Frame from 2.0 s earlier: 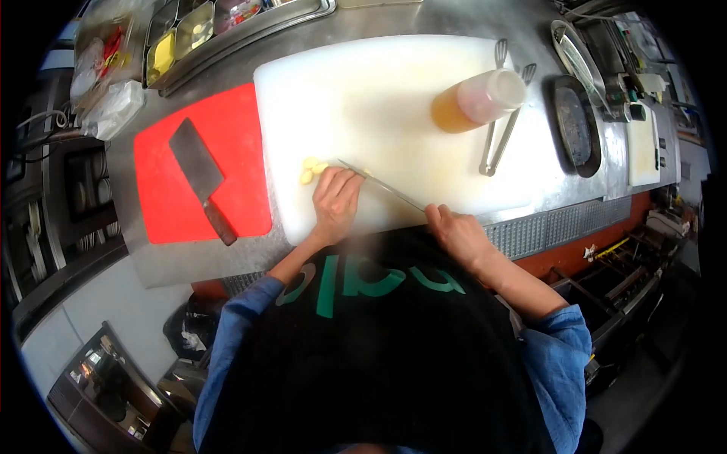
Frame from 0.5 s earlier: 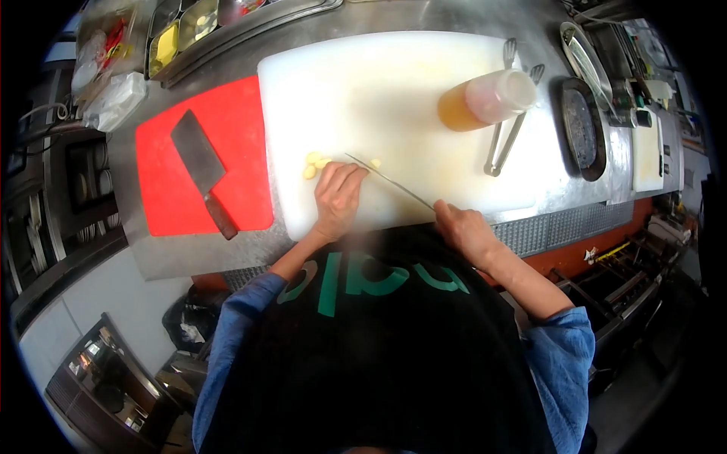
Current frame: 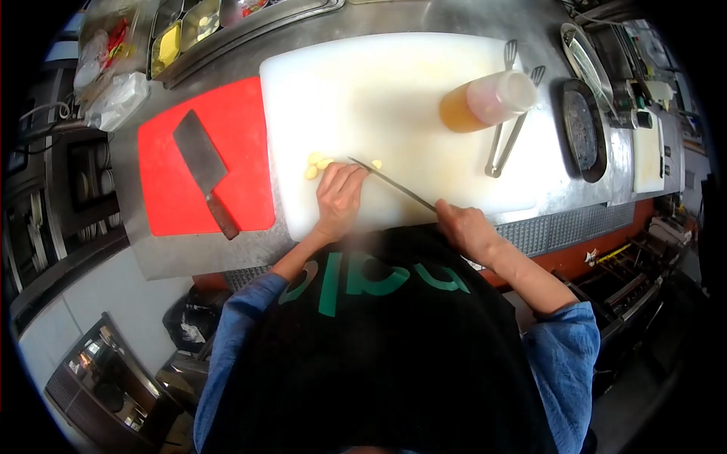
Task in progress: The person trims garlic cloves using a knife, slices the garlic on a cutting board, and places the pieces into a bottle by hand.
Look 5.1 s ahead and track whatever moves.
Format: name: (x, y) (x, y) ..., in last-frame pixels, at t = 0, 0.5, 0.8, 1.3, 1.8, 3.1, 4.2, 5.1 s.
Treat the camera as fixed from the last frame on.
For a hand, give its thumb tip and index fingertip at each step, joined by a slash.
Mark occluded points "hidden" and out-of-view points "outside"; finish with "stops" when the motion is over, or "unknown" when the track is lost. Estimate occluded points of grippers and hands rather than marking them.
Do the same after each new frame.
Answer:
peeled garlic clove: (324, 163) (324, 163) (327, 164) (365, 174) (371, 174) (371, 175) (372, 174) hidden
left hand: (358, 176)/(364, 170) (353, 176)/(354, 170) (320, 175)/(319, 166) (364, 186)/(367, 178) (366, 184)/(371, 178) (364, 184)/(369, 177) (362, 183)/(367, 177) (317, 178)/(315, 169)
right hand: (444, 222)/(446, 213) (454, 220)/(457, 210) (444, 224)/(448, 214) (441, 230)/(442, 222) (453, 233)/(452, 228) (443, 226)/(441, 219) (441, 225)/(444, 217) (437, 229)/(439, 220)

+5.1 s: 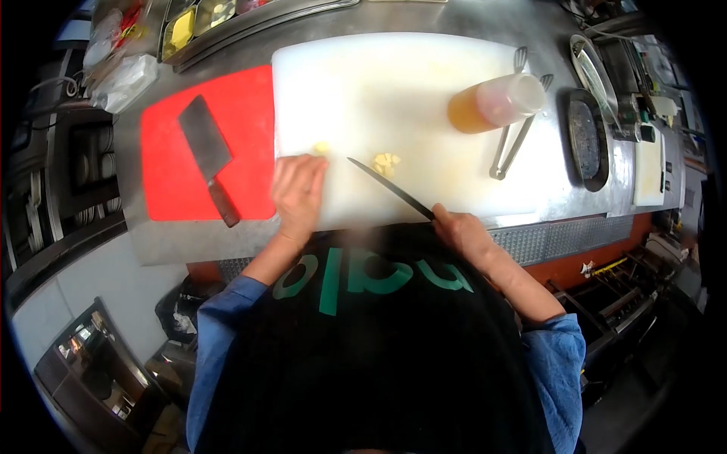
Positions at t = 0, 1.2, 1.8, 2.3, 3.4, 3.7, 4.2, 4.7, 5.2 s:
left hand: (324, 168)/(322, 159) (362, 183)/(368, 176) (363, 182)/(367, 175) (362, 182)/(365, 175) (359, 181)/(364, 176) (358, 181)/(362, 176) stops

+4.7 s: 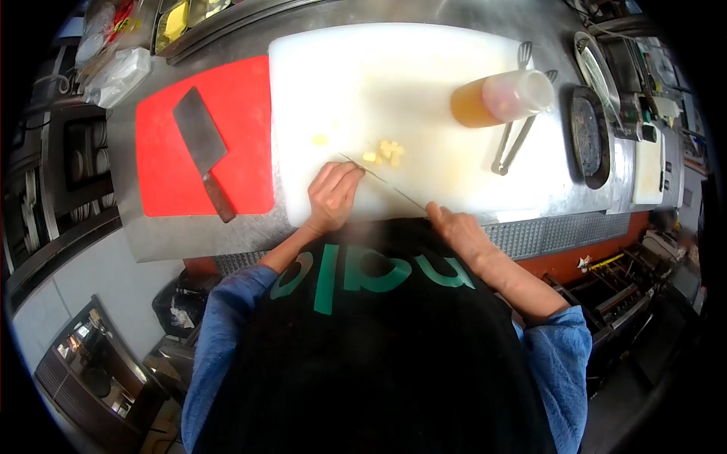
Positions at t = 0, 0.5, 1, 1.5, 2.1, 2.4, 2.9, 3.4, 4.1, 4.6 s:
peeled garlic clove: (319, 140) (319, 140) (319, 140) (319, 140) (319, 140) (319, 140) (319, 140) (319, 140) (354, 167) (356, 165)
left hand: (353, 176)/(359, 170) (353, 176)/(358, 170) (353, 176)/(358, 170) (354, 175)/(359, 169) (353, 173)/(358, 165) (353, 173)/(359, 165) (352, 171)/(358, 164) (314, 147)/(313, 138) (353, 170)/(352, 164) (350, 171)/(352, 163)

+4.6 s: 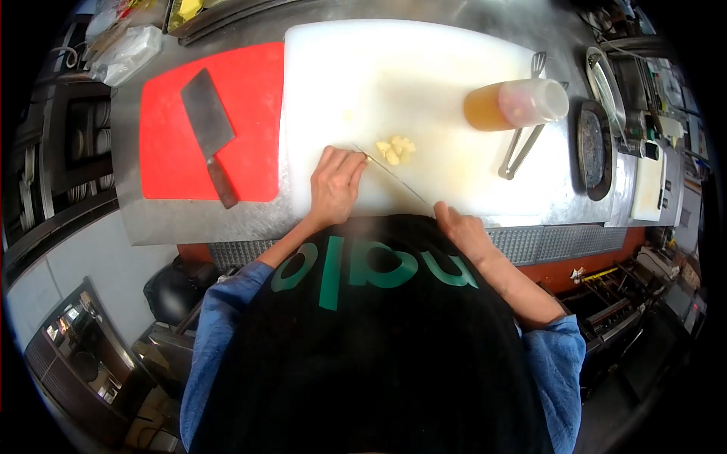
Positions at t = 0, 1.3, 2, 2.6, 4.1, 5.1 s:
long kitchen knife: (408, 187) (403, 183) (404, 185) (401, 186) (454, 177) (398, 200)
left hand: (361, 164)/(363, 156) (359, 164)/(361, 160) (360, 163)/(361, 158) (357, 166)/(361, 161) (413, 183)/(412, 154) (353, 156)/(357, 151)
right hand: (444, 222)/(443, 217) (442, 214)/(439, 207) (440, 216)/(439, 206) (435, 216)/(434, 207) (498, 206)/(496, 195) (394, 235)/(401, 243)

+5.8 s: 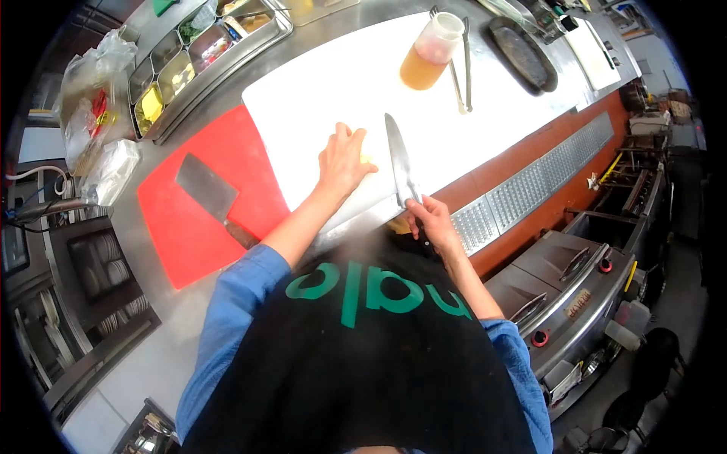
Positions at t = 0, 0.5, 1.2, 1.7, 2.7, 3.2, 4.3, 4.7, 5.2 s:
long kitchen knife: (402, 173) (407, 142) (395, 127) (394, 126) (396, 125) (397, 125) (398, 126) (393, 122) (401, 136)
bunch of garlic slices: (363, 155) (353, 152) (424, 5) (430, 26) (434, 32) (434, 31) (440, 35) stops
left hand: (372, 169)/(363, 136) (363, 154)/(360, 148) (449, 9)/(441, 2) (443, 4)/(444, 3) (454, 21)/(454, 10) (463, 16)/(458, 10) (461, 19)/(468, 15) (357, 21)/(353, 14) (346, 45)/(345, 41)
right hand: (409, 201)/(406, 209) (423, 171)/(431, 170) (413, 149)/(421, 149) (415, 149)/(422, 147) (417, 149)/(425, 147) (417, 149)/(426, 147) (417, 148)/(425, 146) (416, 145)/(425, 145) (427, 158)/(435, 157)

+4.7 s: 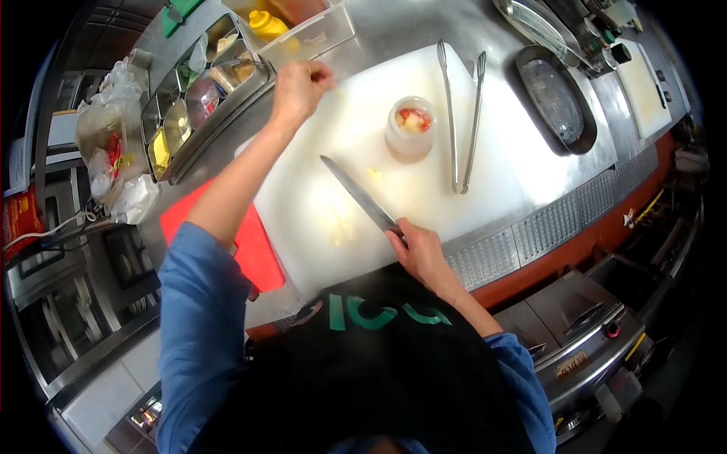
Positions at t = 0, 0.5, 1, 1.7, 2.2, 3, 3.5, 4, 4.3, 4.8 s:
long kitchen knife: (369, 205) (377, 221) (405, 222) (460, 215) (436, 237) (369, 266) (353, 275) (354, 276) (363, 258) (458, 173)
small garlic piece: (375, 174) (375, 174) (375, 173) (411, 119) hidden hidden hidden hidden hidden hidden
bunch of garlic slices: (336, 225) (336, 225) (336, 225) (336, 225) (336, 225) (342, 241) (334, 244) (329, 243) (326, 224) (415, 99)
left hand: (332, 81)/(328, 71) (335, 97)/(335, 91) (372, 177)/(367, 169) (412, 129)/(409, 115) (362, 149)/(349, 143) (326, 247)/(318, 228) (340, 252)/(332, 238) (335, 250)/(328, 239) (334, 234)/(325, 217) (416, 116)/(405, 86)
right hand: (390, 234)/(401, 233) (400, 249)/(409, 247) (418, 258)/(425, 265) (465, 277)/(472, 278) (446, 294)/(451, 295) (376, 296)/(377, 300) (359, 298)/(361, 305) (363, 299)/(366, 301) (377, 292)/(387, 292) (473, 221)/(477, 230)

